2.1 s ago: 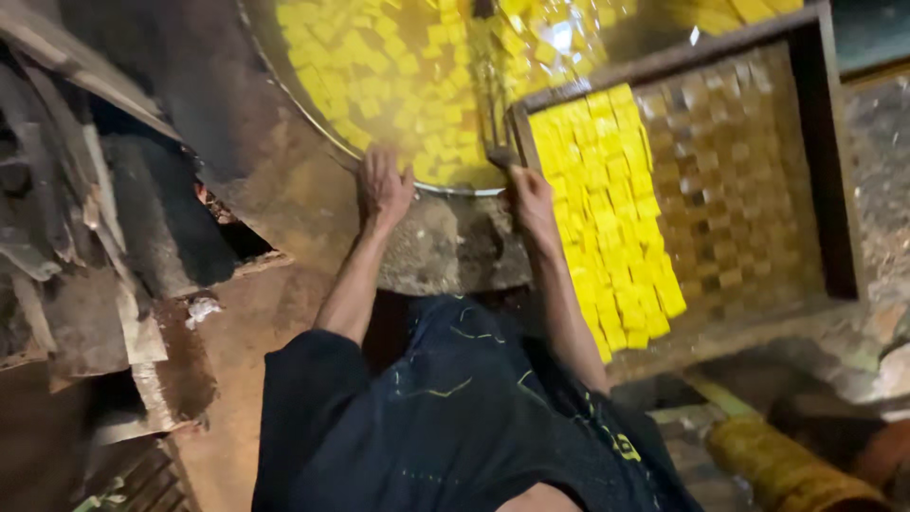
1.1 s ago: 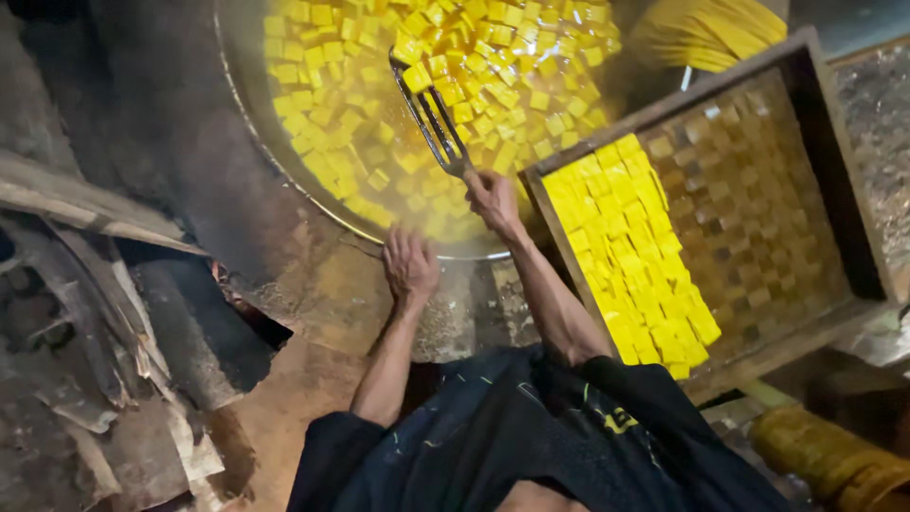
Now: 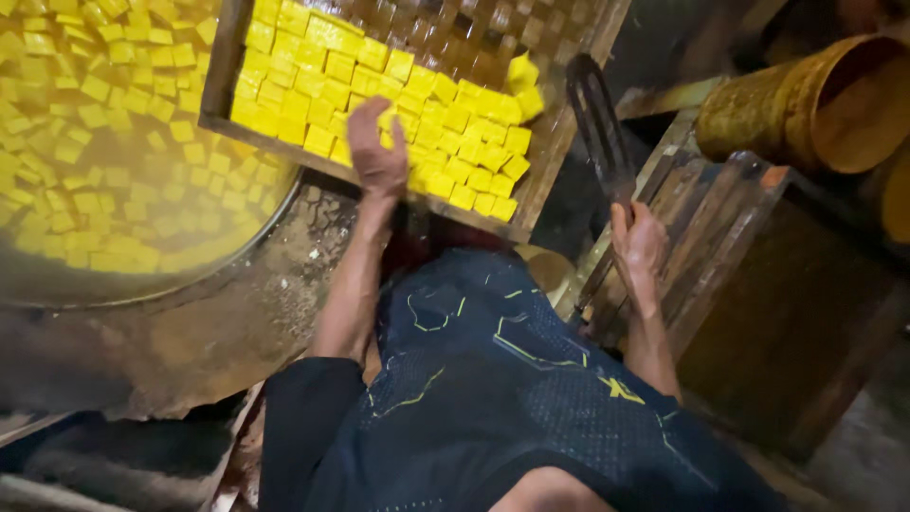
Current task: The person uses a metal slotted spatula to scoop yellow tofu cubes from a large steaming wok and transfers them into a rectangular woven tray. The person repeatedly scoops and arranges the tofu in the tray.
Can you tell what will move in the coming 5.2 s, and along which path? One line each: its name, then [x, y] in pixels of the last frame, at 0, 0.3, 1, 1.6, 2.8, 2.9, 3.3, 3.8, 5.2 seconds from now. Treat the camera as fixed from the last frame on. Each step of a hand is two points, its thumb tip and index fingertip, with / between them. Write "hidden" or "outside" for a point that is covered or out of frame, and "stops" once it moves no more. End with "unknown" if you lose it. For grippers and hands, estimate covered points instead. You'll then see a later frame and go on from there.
metal slotted spatula: [603, 145] [598, 133] [614, 132] [528, 53] [149, 162] [137, 164] [53, 160] [165, 137] [22, 135]
scoop of yellow tofu cubes: [525, 85] [520, 87] [506, 97] hidden hidden hidden hidden hidden hidden
scoop of yellow tofu cubes: hidden hidden hidden hidden [80, 152] [70, 149] outside [146, 127] outside
left hand: [398, 117]/[386, 99] [536, 111]/[538, 84] [510, 72]/[501, 52] [318, 100]/[288, 86] [236, 225]/[206, 231] [238, 226]/[209, 231] [232, 229]/[202, 233] [230, 230]/[202, 234] [225, 232]/[194, 234]
right hand: [616, 203]/[626, 201] [614, 202]/[618, 200] [627, 202]/[628, 199] [563, 133]/[560, 140] [179, 168]/[213, 169] [162, 174]/[199, 178] [82, 169]/[114, 174] [188, 152]/[232, 159] [80, 148]/[105, 149]

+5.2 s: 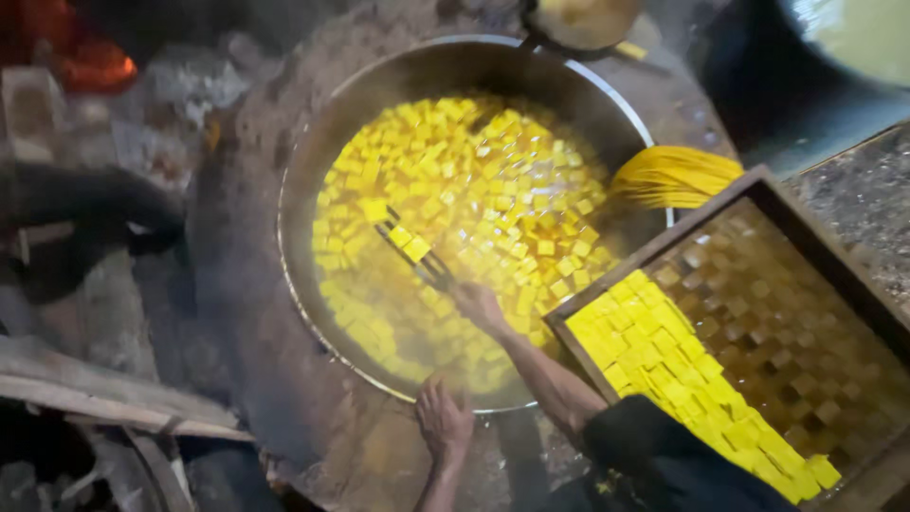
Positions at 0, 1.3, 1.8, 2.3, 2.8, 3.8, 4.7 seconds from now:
metal slotted spatula: [421, 259] [764, 378] [751, 371] [736, 362] [736, 348] [713, 312] [846, 473]
scoop of yellow tofu cubes: [400, 235] [769, 343] [753, 337] [734, 332] [732, 321] [677, 297] [657, 287]
left hand: [466, 389]/[442, 374] [659, 415]/[653, 385] [670, 418]/[651, 380] [679, 416]/[658, 381] [685, 420]/[663, 384] [690, 419]/[666, 386] [720, 337]/[725, 307]
right hand: [446, 286]/[447, 290] [775, 433]/[764, 431] [768, 423]/[757, 420] [762, 420]/[750, 423] [762, 402]/[751, 405] [721, 354]/[739, 350] outside

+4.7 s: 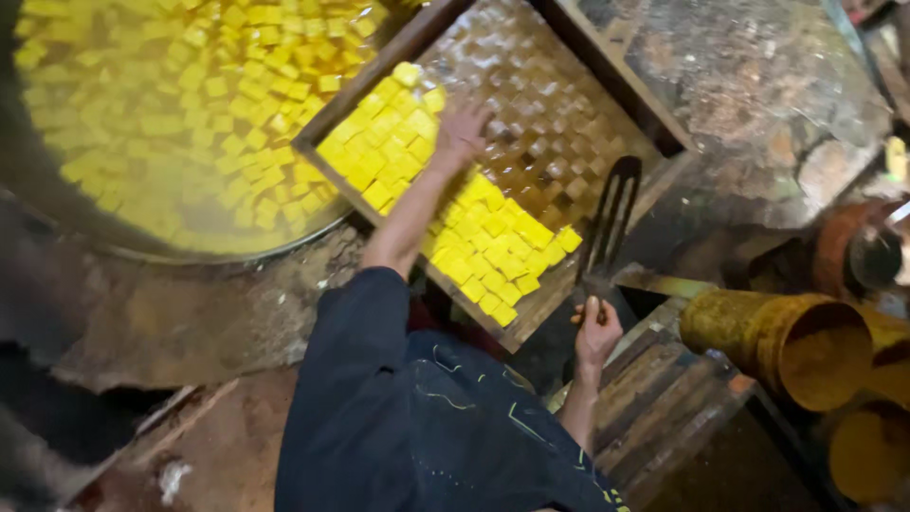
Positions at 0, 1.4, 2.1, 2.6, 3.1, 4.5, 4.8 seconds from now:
metal slotted spatula: [607, 239] [599, 261] [562, 197] [238, 141] [242, 152] [184, 108] [200, 115]
left hand: [494, 136]/[495, 103] [470, 120]/[461, 93] [257, 154]/[221, 139] [231, 226]/[183, 211] [259, 239]/[216, 226] [265, 240]/[236, 234] [263, 240]/[233, 233]
right hand: [591, 295]/[589, 294] [574, 319]/[574, 317] [551, 265]/[550, 265] [299, 185]/[307, 208] [255, 168]/[274, 193] [192, 119]/[215, 140] [216, 132]/[238, 150]

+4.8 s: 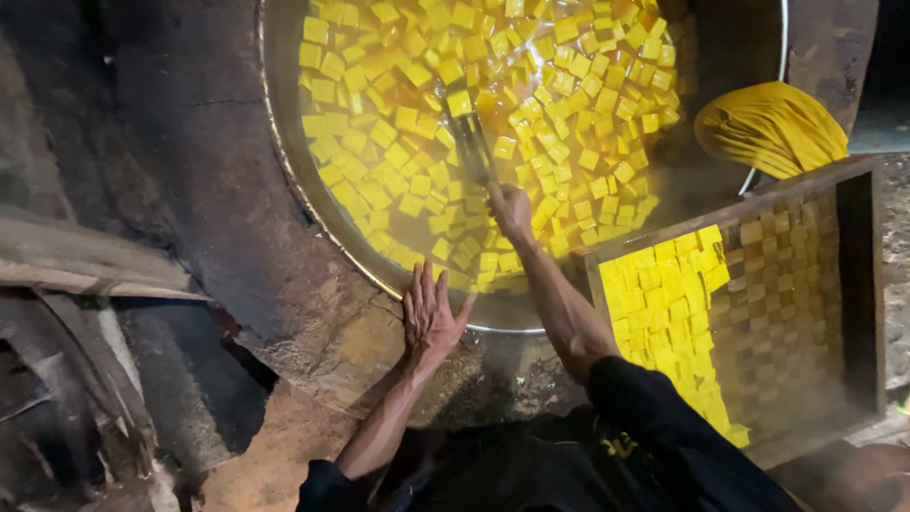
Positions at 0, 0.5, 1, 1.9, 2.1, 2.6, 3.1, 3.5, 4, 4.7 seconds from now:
metal slotted spatula: [472, 144] [473, 136] [472, 164] [495, 186] [489, 148] [489, 179] [462, 195] [504, 105] [701, 298] [729, 341]
scoop of yellow tofu cubes: hidden [456, 76] [451, 140] [490, 158] [476, 117] [486, 163] [457, 174] [504, 54] [717, 269] [712, 310]
left hand: [471, 297]/[440, 270] [470, 296]/[437, 269] [469, 294]/[438, 268] [466, 294]/[436, 266] [465, 296]/[434, 270] [468, 299]/[436, 270] [469, 295]/[437, 266] [463, 283]/[434, 255] [617, 349]/[616, 316] [669, 384]/[663, 348]
right hand: [482, 174]/[482, 190] [490, 182]/[487, 189] [479, 185]/[490, 198] [504, 202]/[504, 220] [492, 171]/[493, 183] [508, 228]/[504, 235] [472, 214]/[475, 234] [523, 175]/[503, 193] [706, 354]/[692, 348] [720, 401]/[735, 393]

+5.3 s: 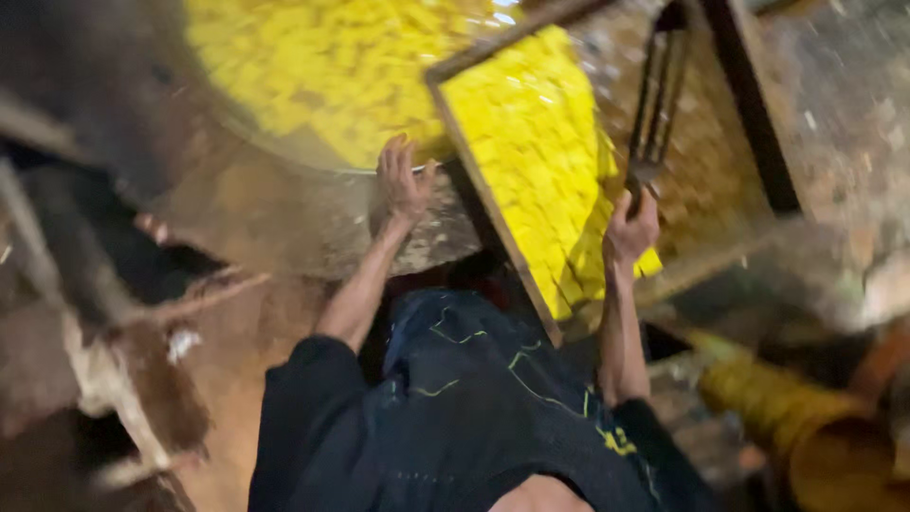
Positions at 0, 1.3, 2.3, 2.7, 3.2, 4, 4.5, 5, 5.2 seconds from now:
metal slotted spatula: [654, 107] [333, 48] [355, 70] outside [503, 79] [668, 226] [687, 276] [517, 132] [365, 85]
scoop of yellow tofu cubes: hidden hidden [344, 51] outside [489, 24] [630, 219] [633, 233] hidden hidden
left hand: [437, 153]/[415, 129] [376, 166]/[350, 146] [376, 167]/[352, 151] [371, 162]/[346, 147] [379, 153]/[357, 127] [546, 217]/[539, 180] [546, 220]/[540, 188] [374, 147]/[346, 122] [341, 152]/[309, 122]
right hand: [624, 188]/[634, 178] [350, 63]/[366, 66] [361, 82]/[377, 105] [329, 28]/[334, 45] [531, 147]/[531, 145] [675, 291]/[691, 291] [698, 357]/[713, 353] [533, 213]/[529, 220] [404, 130]/[412, 154]

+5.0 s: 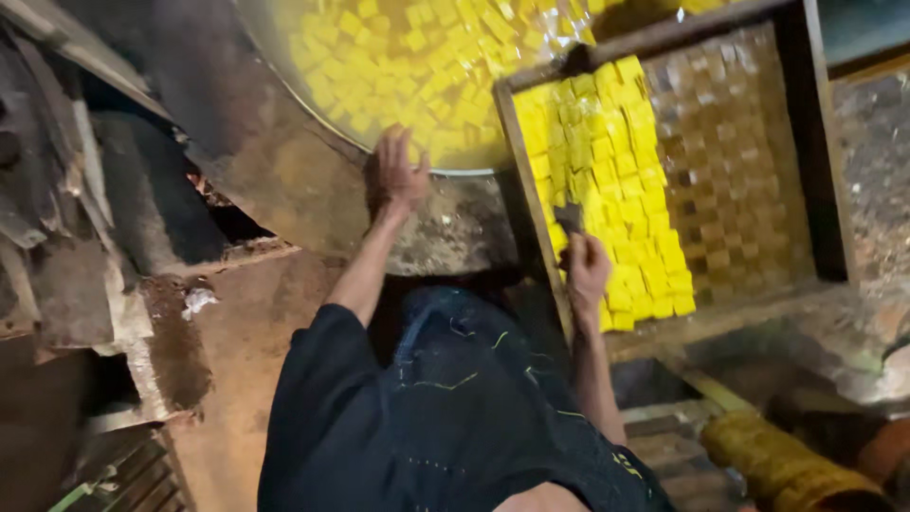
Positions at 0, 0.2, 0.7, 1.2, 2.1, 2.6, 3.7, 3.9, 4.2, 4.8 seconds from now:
metal slotted spatula: [573, 156] [437, 89] [415, 83] [413, 35] outside [430, 93] [524, 49] [628, 123] [682, 167] [686, 135]
scoop of yellow tofu cubes: hidden hidden hidden outside outside [409, 62] outside [637, 69] [690, 124] [663, 98]
left hand: [434, 148]/[412, 120] [401, 147]/[377, 115] [414, 165]/[388, 140] [418, 172]/[396, 151] [415, 172]/[396, 149] [418, 173]/[397, 149] [436, 154]/[417, 118] [554, 209]/[552, 172] [602, 246]/[603, 200] [605, 237]/[598, 196]
right hand: [574, 236]/[568, 242] [466, 137]/[467, 160] [412, 95]/[421, 105] [419, 62]/[428, 78] [406, 5]/[413, 25] [440, 117]/[448, 131] [545, 115]/[535, 125] [632, 193]/[622, 198] [693, 220]/[687, 227] [676, 190]/[694, 183]

